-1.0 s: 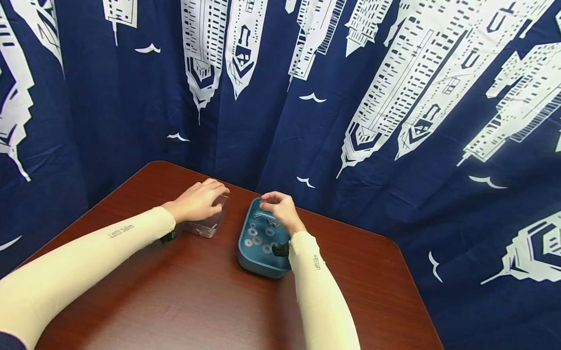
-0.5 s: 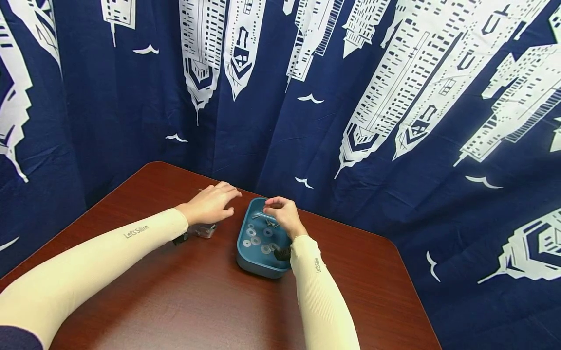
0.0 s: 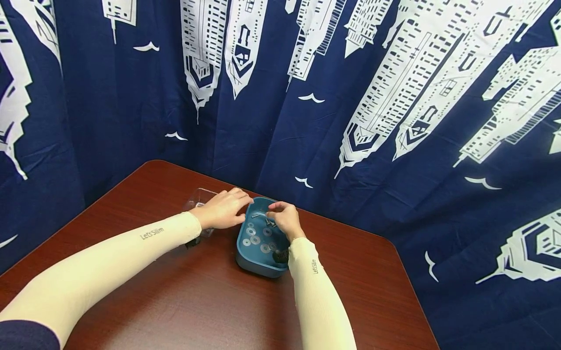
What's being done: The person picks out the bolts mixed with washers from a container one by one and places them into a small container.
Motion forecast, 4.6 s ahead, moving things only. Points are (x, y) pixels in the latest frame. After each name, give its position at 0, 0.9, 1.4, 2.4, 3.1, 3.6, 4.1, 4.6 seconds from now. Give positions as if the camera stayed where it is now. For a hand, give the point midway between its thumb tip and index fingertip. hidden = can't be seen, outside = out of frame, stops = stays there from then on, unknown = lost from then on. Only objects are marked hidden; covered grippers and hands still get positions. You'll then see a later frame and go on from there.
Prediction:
right hand: (274, 211) (273, 215) (272, 218) (271, 221) (270, 222) (271, 221) (271, 220) (274, 215)

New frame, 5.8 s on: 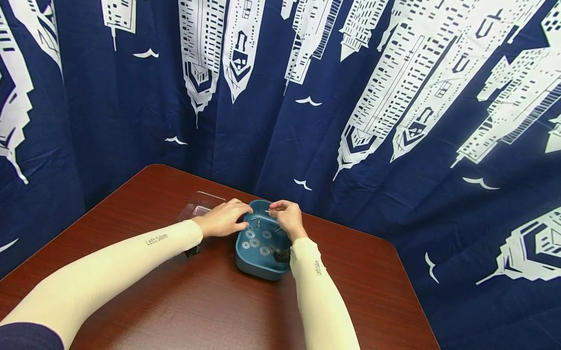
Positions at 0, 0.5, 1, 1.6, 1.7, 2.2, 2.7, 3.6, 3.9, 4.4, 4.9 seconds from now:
small silver bolt: (270, 211) (269, 209) (264, 207) (256, 206) (254, 206) (246, 205) (239, 203) (229, 201) (226, 199) (222, 198) (219, 198)
left hand: (257, 219) (257, 218) (250, 212) (237, 207) (234, 207) (222, 204) (214, 202) (203, 201) stops
right hand: (276, 211) (275, 208) (271, 208) (262, 206) (261, 205) (254, 204) (246, 202) (236, 199) (233, 199) (229, 197) (226, 197)

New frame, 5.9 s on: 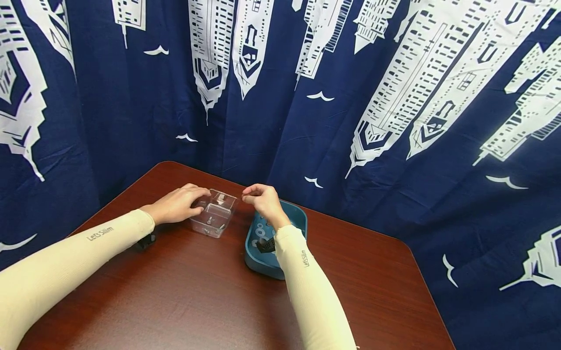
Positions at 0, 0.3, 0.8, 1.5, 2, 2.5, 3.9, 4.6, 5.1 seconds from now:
left hand: (213, 201) (213, 201) (216, 200) (232, 202) (247, 206) (259, 210) (267, 218) stops
right hand: (249, 196) (257, 199) (268, 202) (279, 207) (282, 209) (285, 210) (281, 216) (277, 218) (275, 219)

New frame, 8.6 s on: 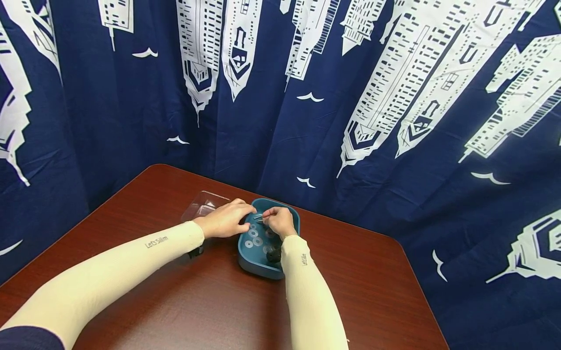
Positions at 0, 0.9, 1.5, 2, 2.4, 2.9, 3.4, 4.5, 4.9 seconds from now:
small silver bolt: (263, 218) (266, 214) (265, 209) (260, 207) (256, 205) (248, 203) (239, 204) (223, 202) (219, 202)
left hand: (259, 219) (259, 219) (259, 219) (250, 214) (243, 210) (231, 207) (220, 204) (201, 204) (201, 206)
right hand: (269, 218) (274, 213) (274, 209) (269, 206) (266, 204) (257, 202) (249, 201) (233, 201) (229, 201)

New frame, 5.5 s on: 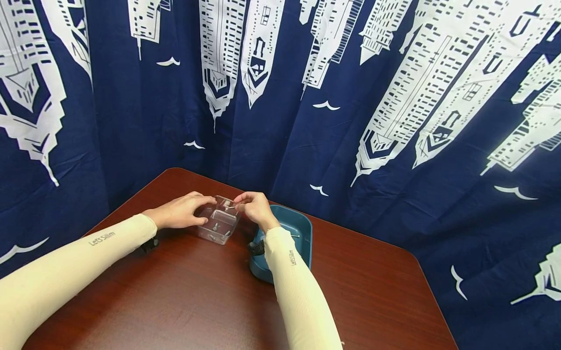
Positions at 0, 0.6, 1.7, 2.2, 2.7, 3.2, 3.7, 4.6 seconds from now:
small silver bolt: (232, 207) (222, 225) (222, 225) (222, 225) (222, 225) (222, 225) hidden hidden
left hand: (217, 211) (218, 211) (218, 211) (221, 209) (229, 207) (239, 210) (250, 213) (270, 224)
right hand: (241, 206) (240, 204) (259, 206) (271, 210) (280, 213) (287, 216) (293, 218) (291, 219)

